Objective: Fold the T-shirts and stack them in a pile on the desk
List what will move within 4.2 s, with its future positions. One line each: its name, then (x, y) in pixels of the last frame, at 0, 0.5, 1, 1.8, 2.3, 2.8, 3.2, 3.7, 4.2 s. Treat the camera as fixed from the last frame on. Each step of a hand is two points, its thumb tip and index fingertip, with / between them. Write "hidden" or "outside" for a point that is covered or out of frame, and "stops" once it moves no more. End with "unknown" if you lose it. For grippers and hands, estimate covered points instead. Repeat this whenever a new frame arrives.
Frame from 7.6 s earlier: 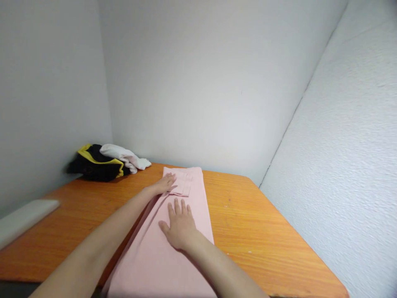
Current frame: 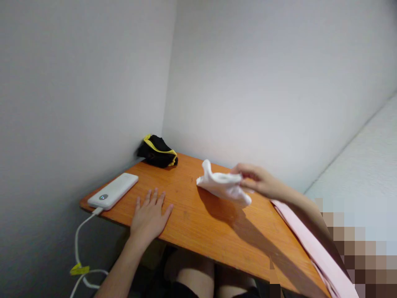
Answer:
white T-shirt: (223, 185) (239, 232) (241, 256) (258, 279) (269, 283) (332, 293) (254, 242) (224, 223) (220, 221)
left hand: (170, 206)/(163, 193) (196, 213)/(197, 197) (217, 208)/(213, 210) (251, 239)/(240, 241) (225, 201)/(220, 196) (156, 88)/(149, 80) unknown
right hand: (235, 184)/(233, 182) (272, 225)/(282, 246) (265, 219)/(264, 217) (252, 237)/(249, 247) (355, 250)/(326, 234) unknown

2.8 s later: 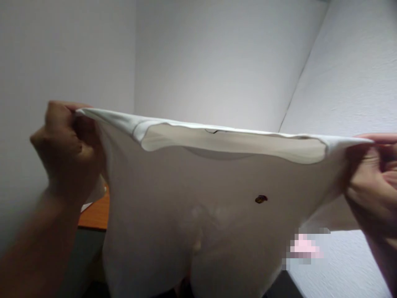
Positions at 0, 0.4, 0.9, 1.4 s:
white T-shirt: (208, 215) (194, 214) (186, 213) (186, 215)

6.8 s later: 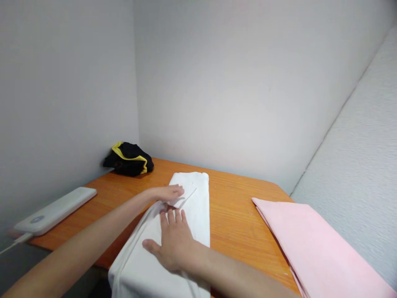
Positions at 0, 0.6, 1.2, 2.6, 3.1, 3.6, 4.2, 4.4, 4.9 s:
white T-shirt: (174, 236) (170, 250) (171, 248) (162, 279) (164, 280) (169, 282) (183, 243) (188, 268) (209, 292)
left hand: (186, 192)/(185, 192) (174, 194)/(175, 184) outside outside unknown
right hand: (142, 240)/(163, 211) (181, 262)/(183, 247) (194, 200)/(200, 189) outside unknown

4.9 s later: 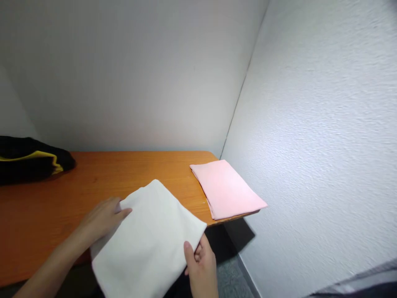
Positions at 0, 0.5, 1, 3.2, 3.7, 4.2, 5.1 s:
white T-shirt: (146, 240) (205, 188) (228, 184) hidden hidden (230, 188) (230, 188)
black T-shirt with logo: (31, 147) (31, 147) (31, 147) (31, 147) (79, 176) (142, 214) (153, 210)
left hand: (130, 207)/(124, 209) (194, 149)/(186, 146) (226, 207)/(223, 204) unknown
right hand: (186, 242)/(187, 235) (251, 194)/(249, 190) (247, 193)/(253, 195) (35, 130)/(42, 135) unknown

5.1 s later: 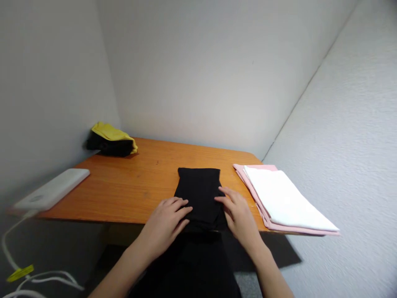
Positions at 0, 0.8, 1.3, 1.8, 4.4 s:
black T-shirt with logo: (200, 199) (199, 216) (170, 277) (144, 256) (187, 195)
left hand: (185, 218)/(194, 211) (179, 211)/(179, 218) (36, 174)/(60, 166) (66, 173)/(68, 159) (224, 220)/(223, 214)
right hand: (229, 211)/(218, 209) (225, 226)/(228, 237) (331, 233)/(322, 211) (248, 200)/(248, 186) (221, 141)/(221, 141)

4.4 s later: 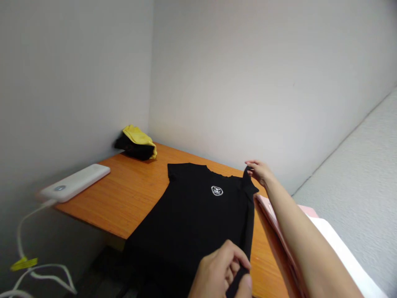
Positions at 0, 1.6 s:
black T-shirt with logo: (198, 223) (188, 224)
left hand: (249, 286)/(247, 275) (153, 230)/(144, 249)
right hand: (245, 164)/(246, 163) (180, 178)/(189, 170)

